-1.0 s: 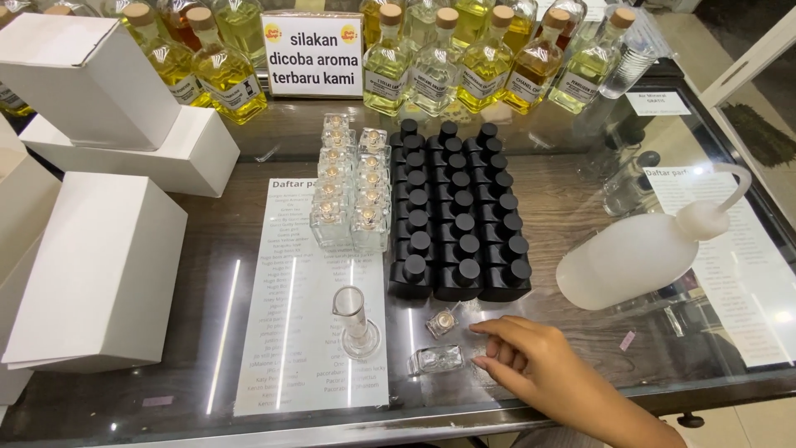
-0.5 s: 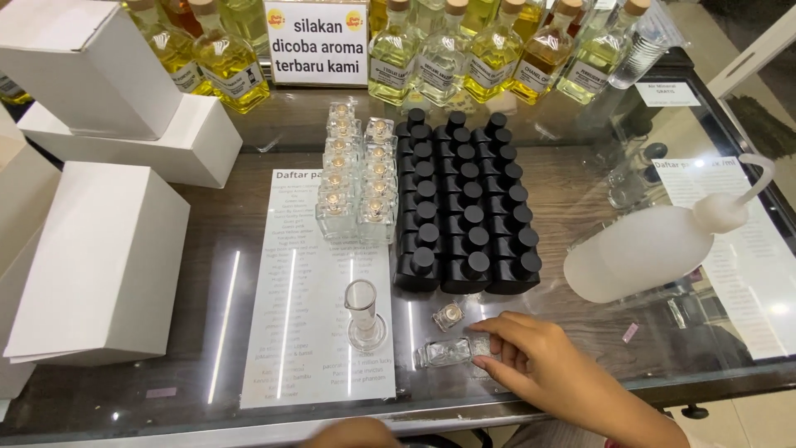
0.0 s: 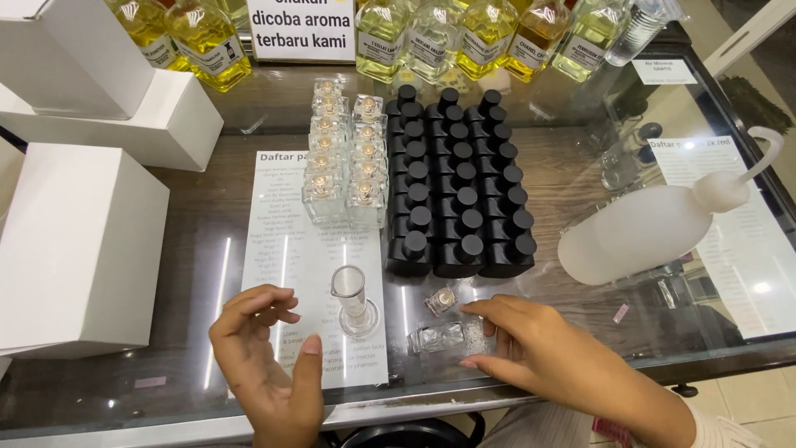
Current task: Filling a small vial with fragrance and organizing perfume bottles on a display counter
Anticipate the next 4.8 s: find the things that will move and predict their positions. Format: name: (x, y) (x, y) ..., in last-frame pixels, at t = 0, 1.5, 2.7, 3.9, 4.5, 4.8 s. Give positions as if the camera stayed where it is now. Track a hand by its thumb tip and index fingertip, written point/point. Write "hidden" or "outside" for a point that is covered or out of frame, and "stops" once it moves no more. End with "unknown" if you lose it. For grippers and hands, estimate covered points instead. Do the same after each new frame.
small glass measuring cylinder: (353, 301) (353, 301) (353, 301) (353, 301) (373, 305) (399, 313)
uncapped clear rectangular glass perfume bottle: (438, 339) (438, 339) (372, 359) (310, 293) stops
left hand: (310, 337)/(271, 300) (363, 346)/(316, 301) (370, 370)/(370, 348) (382, 349)/(304, 302) (383, 325)/(356, 295) (405, 326)/(393, 300)

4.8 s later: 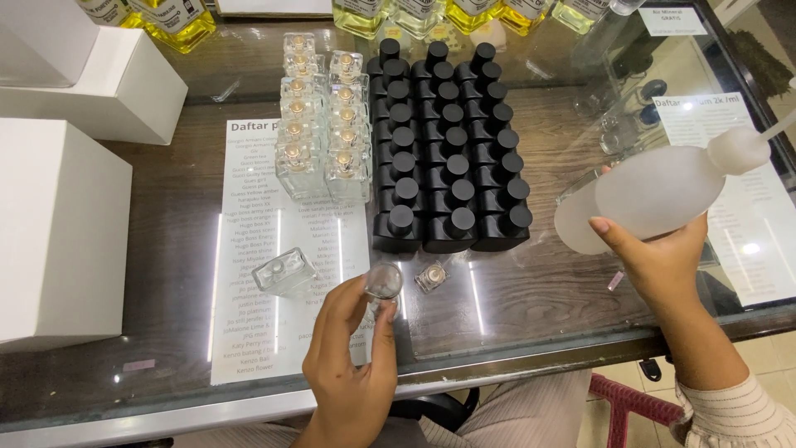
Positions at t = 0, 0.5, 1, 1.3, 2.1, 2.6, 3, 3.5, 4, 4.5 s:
white plastic squeeze bottle with curved spout: (649, 194) (671, 260) (673, 283) (667, 287) (664, 292) (676, 308) (680, 317) (690, 312) (694, 310) (715, 315)
small glass measuring cylinder: (378, 296) (423, 305) (431, 301) (433, 302) (427, 299) stops
left hand: (386, 308)/(372, 282) (422, 317)/(414, 284) (419, 319)/(423, 280) (416, 319)/(423, 278) (417, 321)/(422, 278) (416, 324)/(422, 283) (416, 324)/(421, 283) (418, 327)/(420, 285) (416, 327)/(421, 285) (420, 327)/(425, 290)
right hand: (593, 218)/(635, 172) (612, 287)/(700, 217) (610, 304)/(716, 227) (611, 317)/(718, 230) (609, 326)/(710, 232) (604, 305)/(706, 235) (600, 303)/(706, 235) (604, 300)/(711, 227) (605, 299)/(714, 228) (612, 295)/(716, 229)

